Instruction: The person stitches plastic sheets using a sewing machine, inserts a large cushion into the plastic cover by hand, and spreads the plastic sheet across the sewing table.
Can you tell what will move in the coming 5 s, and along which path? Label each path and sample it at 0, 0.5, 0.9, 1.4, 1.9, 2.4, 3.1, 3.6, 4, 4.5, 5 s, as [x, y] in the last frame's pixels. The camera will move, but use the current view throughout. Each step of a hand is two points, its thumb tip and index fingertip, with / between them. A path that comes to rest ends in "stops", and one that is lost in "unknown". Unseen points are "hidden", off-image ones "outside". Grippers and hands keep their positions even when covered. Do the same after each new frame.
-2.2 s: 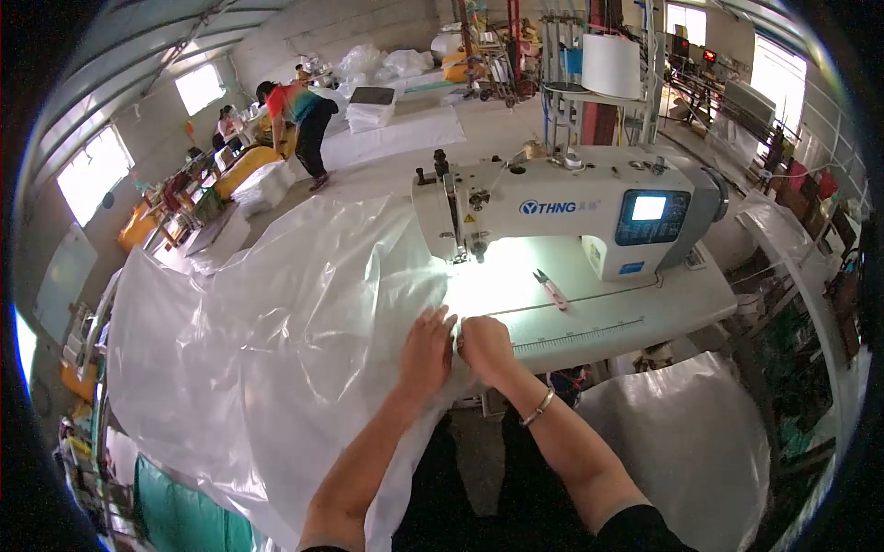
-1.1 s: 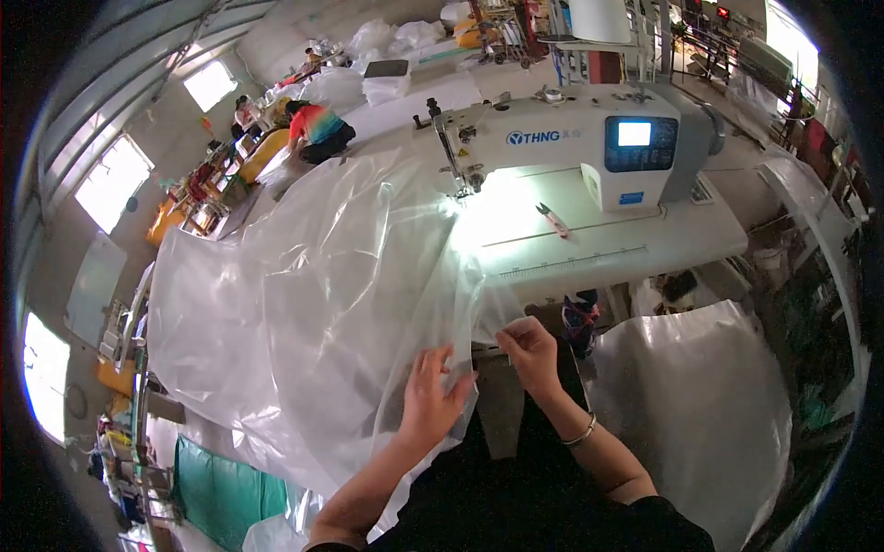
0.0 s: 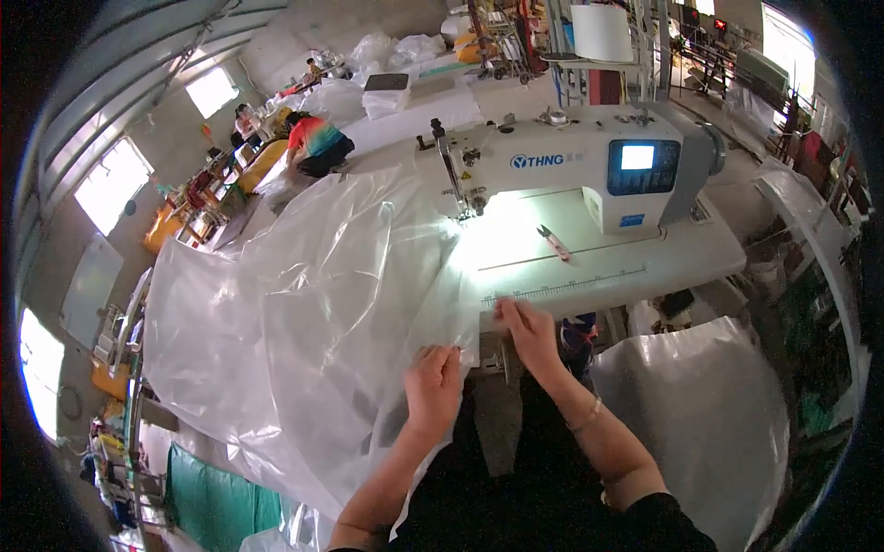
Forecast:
large translucent plastic cover: [311, 331] [311, 329] [309, 332] [302, 321] [308, 321] [308, 322] [307, 298] [305, 305] [320, 322] [316, 321] [338, 318]
left hand: [457, 353]/[457, 354] [485, 373]/[478, 373] [485, 372]/[479, 373] [462, 365]/[460, 365] [502, 327]/[501, 324] [482, 310]/[483, 288] [457, 256]/[460, 247] [445, 307]/[445, 283] [325, 423]/[334, 396] [250, 398]/[270, 380] [369, 366]/[372, 361]
right hand: [493, 332]/[493, 329] [480, 377]/[483, 379] [475, 272]/[482, 270] [476, 291]/[479, 288] [488, 274]/[490, 274] [501, 322]/[501, 298] [471, 275]/[477, 275] [457, 303]/[458, 311] [437, 359]/[433, 353] [437, 401]/[427, 395] [465, 462]/[451, 465]

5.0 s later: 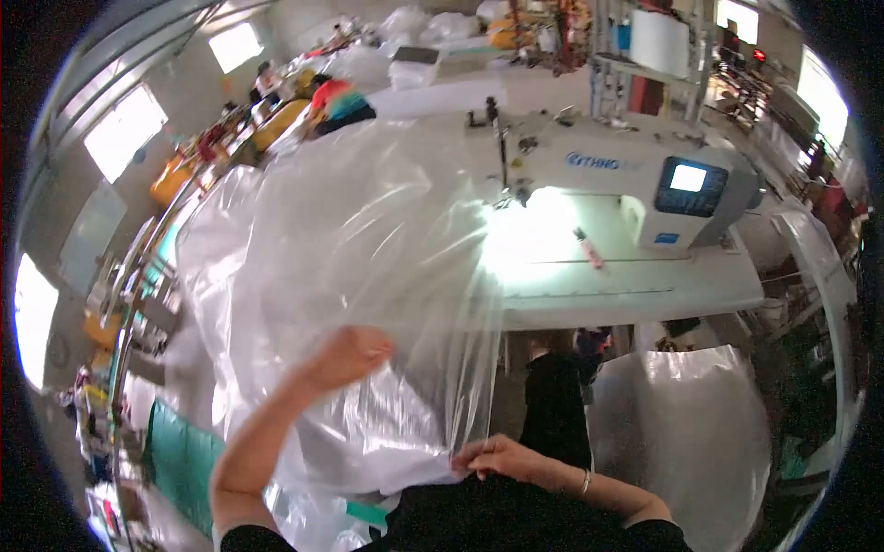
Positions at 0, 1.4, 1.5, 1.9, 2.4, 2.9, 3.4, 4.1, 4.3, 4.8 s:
large translucent plastic cover: [352, 297] [350, 274] [351, 272] [351, 272] [355, 266] [356, 269] [348, 273] [330, 281] [327, 287] [240, 331]
pink thread snips: [588, 248] [588, 248] [588, 248] [588, 248] [588, 248] [578, 245] [567, 241] [487, 237] [490, 243] [506, 244]
left hand: [385, 356]/[388, 349] [498, 312]/[499, 288] [499, 305]/[498, 282] [498, 282]/[498, 259] [501, 274]/[503, 249] [510, 286]/[504, 257] [484, 244]/[482, 227] [443, 242]/[438, 241] [442, 243]/[438, 242] [208, 441]/[206, 426]
right hand: [471, 464]/[456, 466] [508, 263]/[508, 262] [508, 259]/[507, 258] [512, 244]/[512, 245] [529, 199]/[530, 212] [553, 214]/[562, 214] [569, 245]/[574, 243] [496, 249]/[493, 236] [500, 251]/[496, 243] [509, 250]/[512, 239]

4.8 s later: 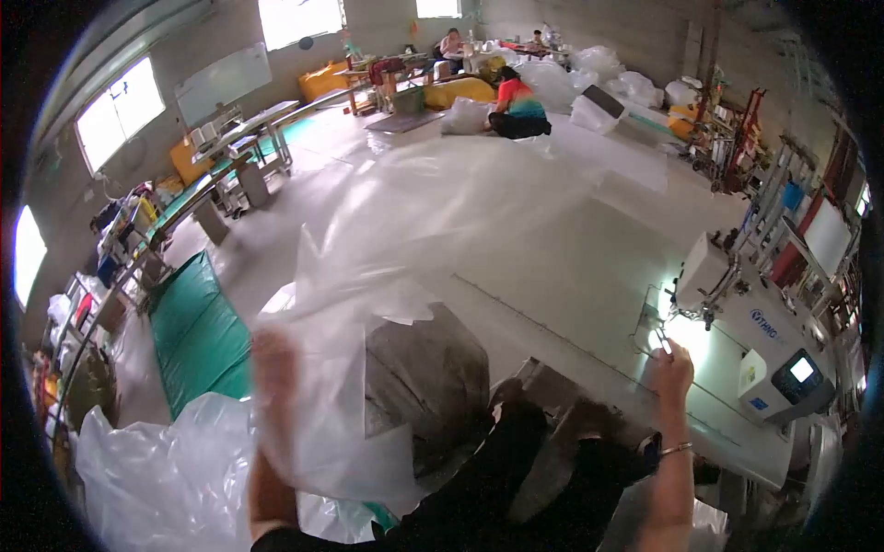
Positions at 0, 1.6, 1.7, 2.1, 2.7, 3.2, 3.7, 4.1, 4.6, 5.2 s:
large translucent plastic cover: [401, 276] [290, 254] [290, 268] [289, 310] [340, 361] [333, 355] hidden hidden hidden hidden
pink thread snips: [663, 342] hidden hidden [665, 360] stops
left hand: [284, 362]/[291, 346] [258, 312]/[279, 302] [227, 318]/[258, 306] [293, 407]/[300, 392] [225, 440]/[230, 423] [383, 462]/[410, 446] unknown
right hand: [664, 350]/[670, 341] [671, 361]/[678, 345] [631, 356]/[634, 340] [403, 354]/[395, 357] [526, 411]/[524, 407] [464, 494]/[456, 481] [530, 461]/[528, 455] [530, 477]/[529, 472] [528, 480]/[528, 476] [516, 484]/[516, 479]

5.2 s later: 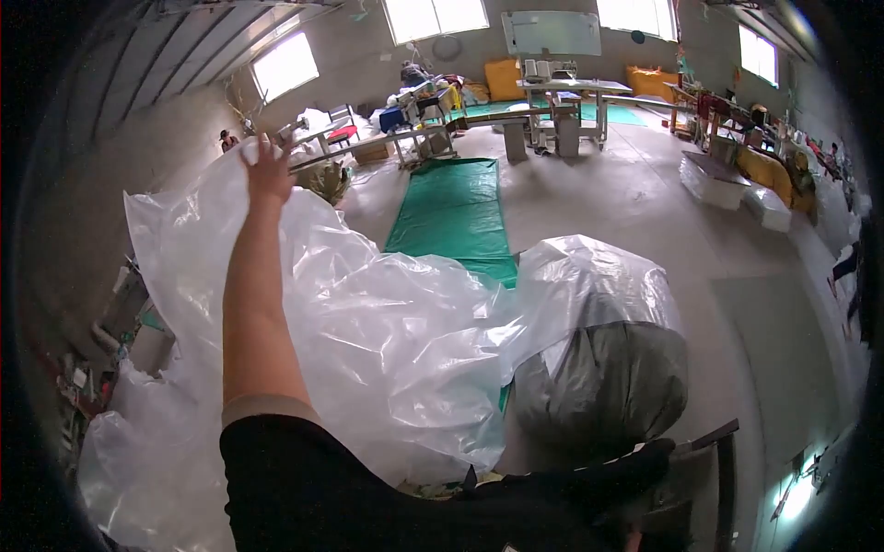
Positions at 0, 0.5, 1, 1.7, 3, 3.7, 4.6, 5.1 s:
large translucent plastic cover: [221, 269] [274, 327] [312, 345] stops
long translucent plastic sheet: [587, 287] [587, 287] [587, 287] [598, 287] [581, 413] [577, 438] [568, 442] [565, 428]
left hand: [285, 177]/[292, 154] [287, 407]/[280, 407] [563, 356]/[570, 340] [597, 253]/[598, 252] [590, 312]/[590, 298] [513, 342]/[512, 334] [509, 351]/[511, 345] [500, 304]/[500, 301]
right hand: [612, 517]/[613, 515] [611, 524]/[612, 521] [612, 530]/[615, 530] [626, 525]/[627, 523] [604, 384]/[620, 359] [607, 376]/[615, 356] stops

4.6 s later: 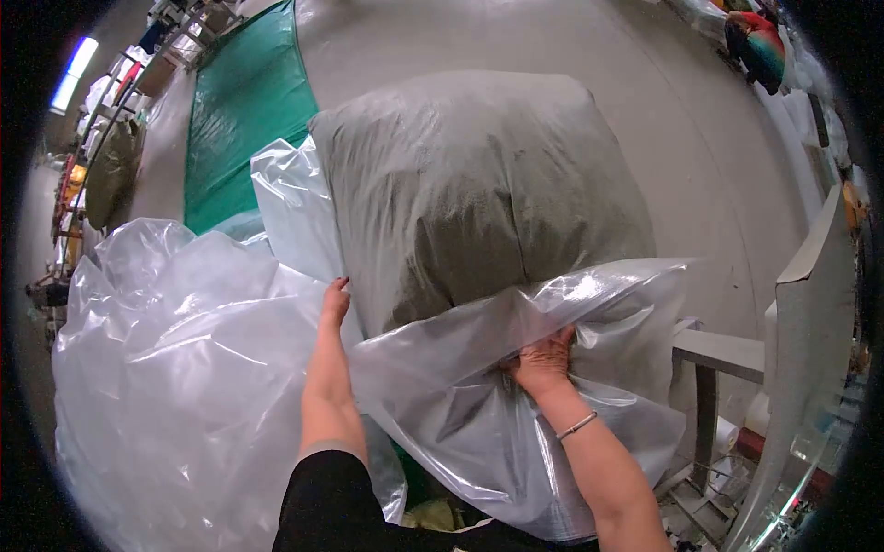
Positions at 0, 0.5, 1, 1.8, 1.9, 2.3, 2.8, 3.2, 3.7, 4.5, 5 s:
long translucent plastic sheet: [483, 386] [480, 388] [459, 394] hidden outside hidden outside [615, 462] [604, 528] outside outside
left hand: [348, 295]/[349, 280] [283, 264]/[284, 251] [761, 422]/[769, 345] unknown
right hand: [509, 350]/[512, 311] [505, 354]/[516, 308] [539, 404]/[546, 369] outside outside outside outside [605, 535]/[633, 518] outside/[630, 541] outside unknown

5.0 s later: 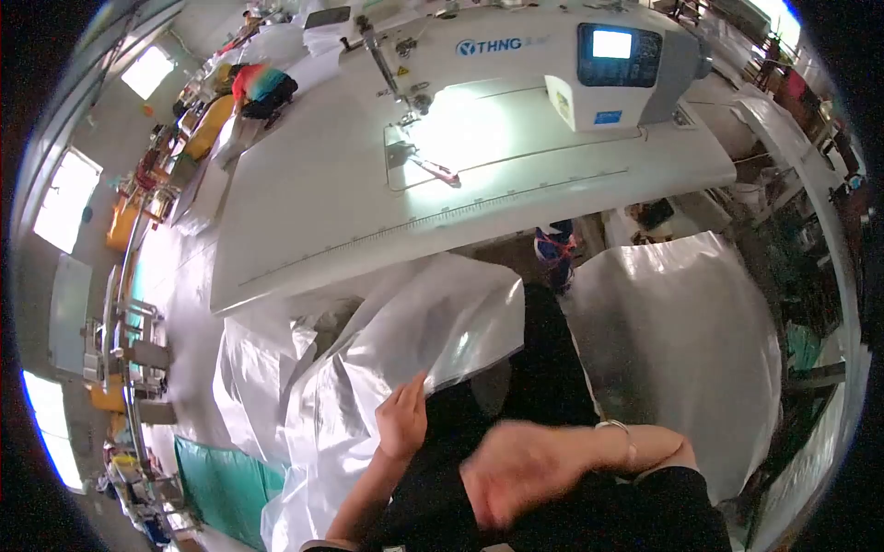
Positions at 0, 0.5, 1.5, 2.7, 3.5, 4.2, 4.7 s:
pink thread snips: [437, 171] [437, 171] [437, 171] [437, 171] [437, 171] [418, 160] [491, 159]
long translucent plastic sheet: [380, 359] [462, 346] [338, 343] [441, 307] [438, 282] [403, 305] [379, 330]
left hand: [422, 389]/[423, 373] [476, 407]/[461, 386] [100, 309]/[88, 300] [276, 249]/[257, 236] [253, 224]/[237, 215] [300, 243]/[284, 224] [301, 236]/[283, 219]
right hand: [494, 500]/[484, 505] [506, 344]/[498, 345] [646, 222]/[636, 226] [553, 343]/[541, 349] [665, 295]/[665, 306] [418, 185]/[414, 174] [488, 138]/[493, 118]

